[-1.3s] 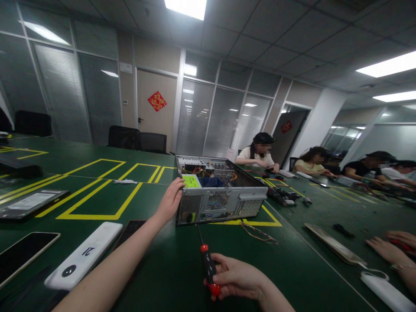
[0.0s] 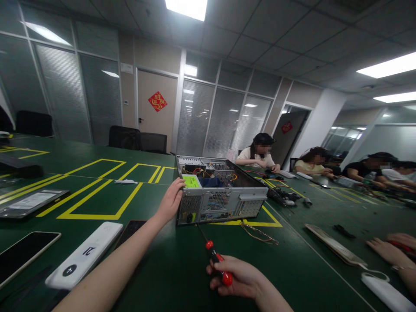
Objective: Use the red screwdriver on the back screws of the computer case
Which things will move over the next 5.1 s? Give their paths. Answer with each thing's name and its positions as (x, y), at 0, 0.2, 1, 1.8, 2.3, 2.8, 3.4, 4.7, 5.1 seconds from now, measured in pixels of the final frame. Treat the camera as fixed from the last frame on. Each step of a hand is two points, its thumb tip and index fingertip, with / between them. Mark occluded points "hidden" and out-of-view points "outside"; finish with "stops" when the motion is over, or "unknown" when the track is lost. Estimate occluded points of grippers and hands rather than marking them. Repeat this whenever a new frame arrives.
red and black screwdriver: (213, 253) (213, 254) (212, 255) (211, 255) (211, 255) (213, 260) (198, 240) (198, 236) (194, 238)
right hand: (214, 267)/(212, 262) (215, 260)/(208, 258) (213, 269)/(211, 258) (219, 267)/(208, 253) (213, 275)/(208, 263) (225, 290)/(208, 267) (199, 266)/(192, 246) (203, 231)/(192, 242) (201, 237)/(188, 246)

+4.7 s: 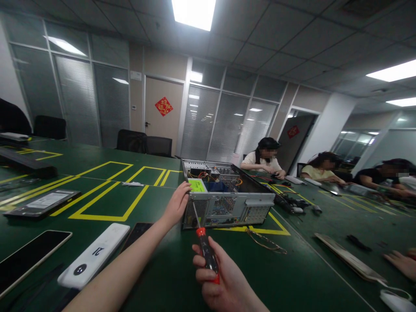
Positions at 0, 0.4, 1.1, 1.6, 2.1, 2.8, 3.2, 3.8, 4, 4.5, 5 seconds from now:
red and black screwdriver: (203, 241) (199, 243) (205, 240) (205, 240) (206, 241) (206, 240) (206, 240) (211, 241) (221, 256) (224, 260) (224, 260)
right hand: (208, 236)/(197, 247) (206, 242)/(194, 251) (211, 235)/(204, 244) (210, 236)/(201, 243) (208, 238)/(204, 244) (208, 237)/(205, 243) (211, 235)/(203, 239) (214, 237)/(206, 244) (222, 249)/(216, 261) (224, 253)/(220, 264) (224, 254)/(220, 264)

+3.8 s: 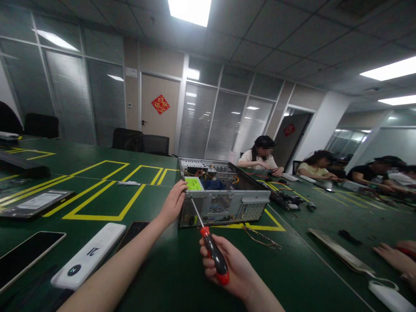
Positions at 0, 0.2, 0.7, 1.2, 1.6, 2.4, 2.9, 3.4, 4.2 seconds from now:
red and black screwdriver: (208, 239) (218, 254) (221, 257) (222, 258) (221, 258) (215, 258) (215, 259) (213, 261) (216, 260)
right hand: (211, 235)/(203, 242) (219, 246)/(213, 258) (222, 251)/(217, 261) (222, 251)/(218, 261) (218, 249)/(217, 258) (214, 254)/(211, 259) (218, 251)/(210, 260) (216, 256)/(207, 261) (214, 253)/(211, 261)

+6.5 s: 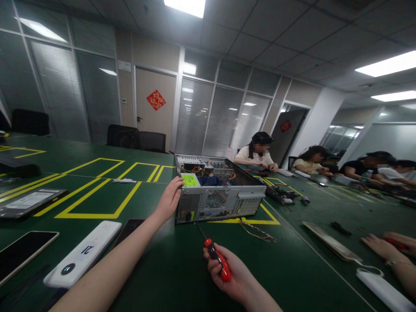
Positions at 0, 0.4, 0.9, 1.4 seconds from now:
red and black screwdriver: (212, 250) (215, 243) (219, 230) (218, 230)
right hand: (214, 242)/(208, 247) (218, 236)/(211, 243) (223, 227)/(215, 231) (222, 226)/(214, 229)

